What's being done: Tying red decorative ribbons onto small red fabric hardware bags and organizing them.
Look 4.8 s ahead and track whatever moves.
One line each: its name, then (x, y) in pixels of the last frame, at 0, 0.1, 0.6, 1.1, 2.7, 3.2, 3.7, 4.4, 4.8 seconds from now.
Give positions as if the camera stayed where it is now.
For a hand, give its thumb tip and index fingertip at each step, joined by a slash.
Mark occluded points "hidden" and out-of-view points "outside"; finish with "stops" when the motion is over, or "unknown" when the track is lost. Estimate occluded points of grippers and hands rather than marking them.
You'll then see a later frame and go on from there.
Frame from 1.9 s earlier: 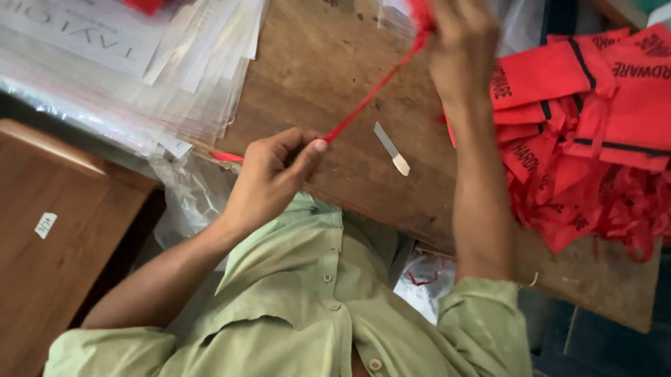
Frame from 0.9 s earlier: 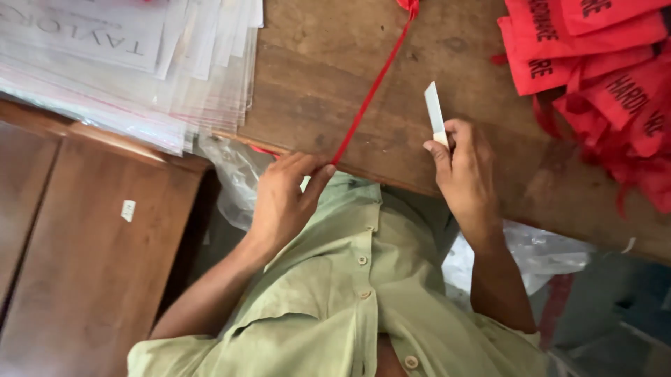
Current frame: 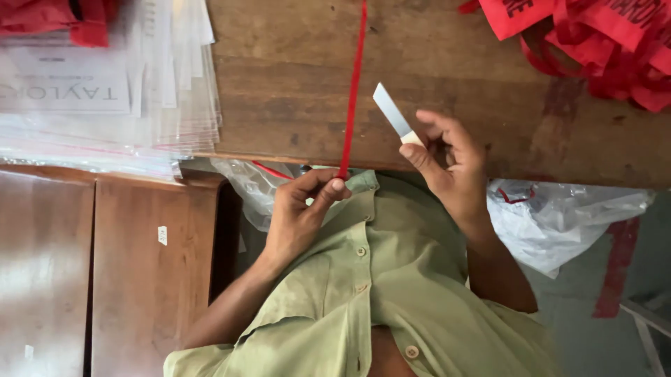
long red ribbon: (353, 99) (352, 101) (349, 113) (363, 109) (243, 117) (220, 92) (244, 115) (186, 170) (284, 154)
blade with taped handle: (396, 117) (394, 126) (398, 173) (390, 139) hidden (397, 76) stops
left hand: (341, 184)/(344, 180) (340, 184)/(345, 180) (338, 185)/(343, 181) (345, 189)/(352, 176) (237, 128)/(230, 100) (215, 105)/(214, 87) (239, 134)/(235, 112) (248, 155)/(245, 132) (273, 162)/(282, 154)
right hand: (404, 148)/(417, 120) (407, 153)/(424, 113) (421, 207)/(435, 146) (398, 148)/(405, 136) outside unknown

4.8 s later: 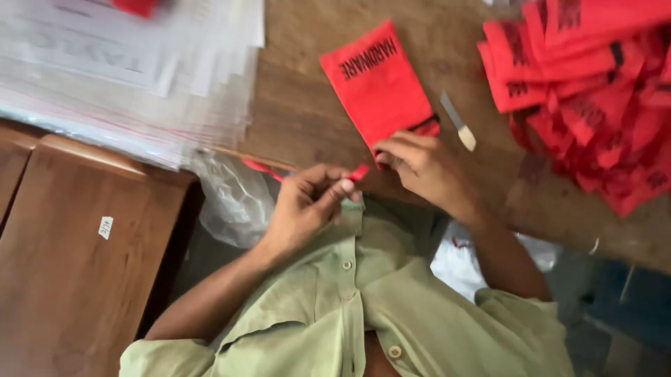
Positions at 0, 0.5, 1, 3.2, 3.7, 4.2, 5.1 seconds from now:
long red ribbon: (358, 174) (301, 178) (371, 208) hidden (387, 119) (375, 135) (378, 136)
red fabric hardware bag: (380, 89) (388, 99) (395, 94) (388, 30) (419, 20) (400, 39) (396, 48)
left hand: (347, 179)/(353, 174) (389, 200)/(393, 206) (365, 158)/(381, 140) (411, 100)/(424, 93) (417, 124)/(432, 101) (404, 106)/(415, 99) (387, 118)/(400, 101)
right hand: (390, 161)/(379, 152) (401, 206)/(397, 197) (417, 190)/(413, 191) unknown

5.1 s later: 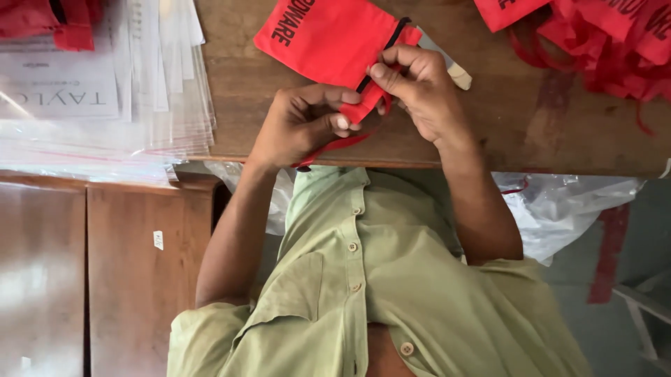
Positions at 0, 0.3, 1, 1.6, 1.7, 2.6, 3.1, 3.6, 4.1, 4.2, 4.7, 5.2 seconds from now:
long red ribbon: (341, 143) (345, 142) (370, 133) (347, 173) (346, 173) (341, 179) (342, 170) (340, 173) (338, 172) stops
red fabric hardware bag: (335, 44) (335, 40) (333, 42) (330, 49) (329, 51) (322, 58) stops
left hand: (345, 123)/(356, 101) (345, 123)/(353, 100) (347, 110)/(354, 99) (346, 114)/(354, 103) (346, 116)/(353, 105) (349, 125)/(354, 120) (349, 128)/(355, 116) (347, 123)/(354, 113) stops
right hand: (377, 66)/(369, 69) (372, 67)/(367, 72) (402, 97)/(397, 89) (374, 125)/(369, 138) (373, 127)/(370, 139) (372, 131)/(364, 140) (371, 136)/(372, 126) (370, 143)/(366, 133) (366, 140)/(367, 129) (365, 139)/(367, 128) (359, 136)/(360, 131) (359, 134)/(366, 104)

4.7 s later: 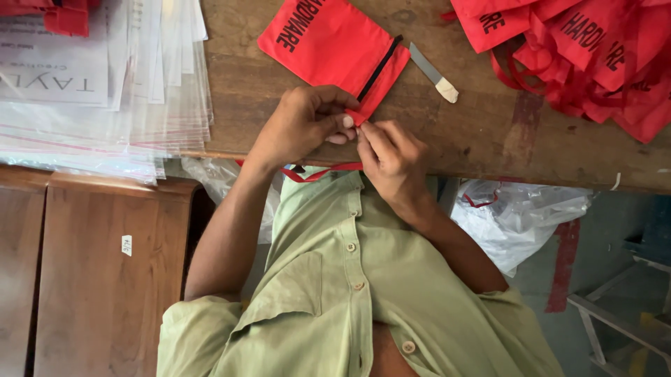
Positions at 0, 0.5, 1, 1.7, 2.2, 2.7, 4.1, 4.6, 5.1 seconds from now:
long red ribbon: (338, 168) (339, 163) (337, 162) (345, 159) (345, 157) (346, 116) (372, 191) (358, 157) (347, 129)
red fabric hardware bag: (333, 51) (331, 50) (332, 46) (334, 54) (336, 49) (327, 55) (363, 235) (353, 187) (333, 165)
left hand: (350, 119)/(356, 106) (347, 118)/(353, 106) (350, 112)/(352, 103) (344, 113)/(349, 107) (332, 126)/(331, 116) (343, 143)/(324, 110) (349, 208)/(358, 180) (338, 159)/(345, 118) (332, 131)/(346, 112)
right hand: (362, 131)/(364, 124) (361, 128)/(372, 97) (360, 127)/(365, 97) (360, 127)/(367, 95) (350, 129)/(358, 96) (336, 114)/(330, 111) (365, 204)/(372, 210) (355, 119)/(357, 114) (359, 114)/(350, 109)

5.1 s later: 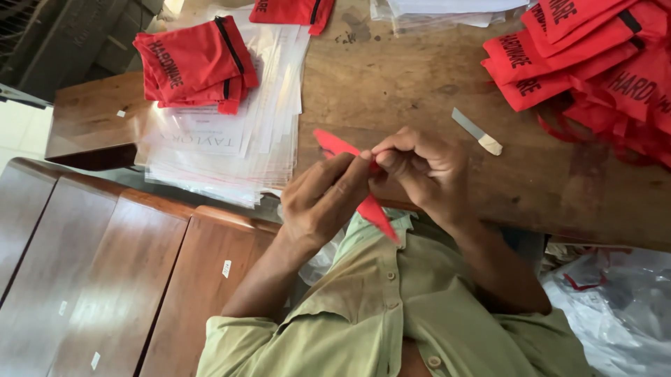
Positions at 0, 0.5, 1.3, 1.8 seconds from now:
long red ribbon: (372, 165) (376, 167) (350, 178) (375, 157)
left hand: (363, 167)/(365, 151) (370, 171)/(371, 152) (369, 170)/(366, 157) (359, 155)/(367, 165)
right hand: (383, 155)/(378, 152) (387, 148)/(372, 166) (369, 171)/(367, 169) (381, 158)/(388, 146)

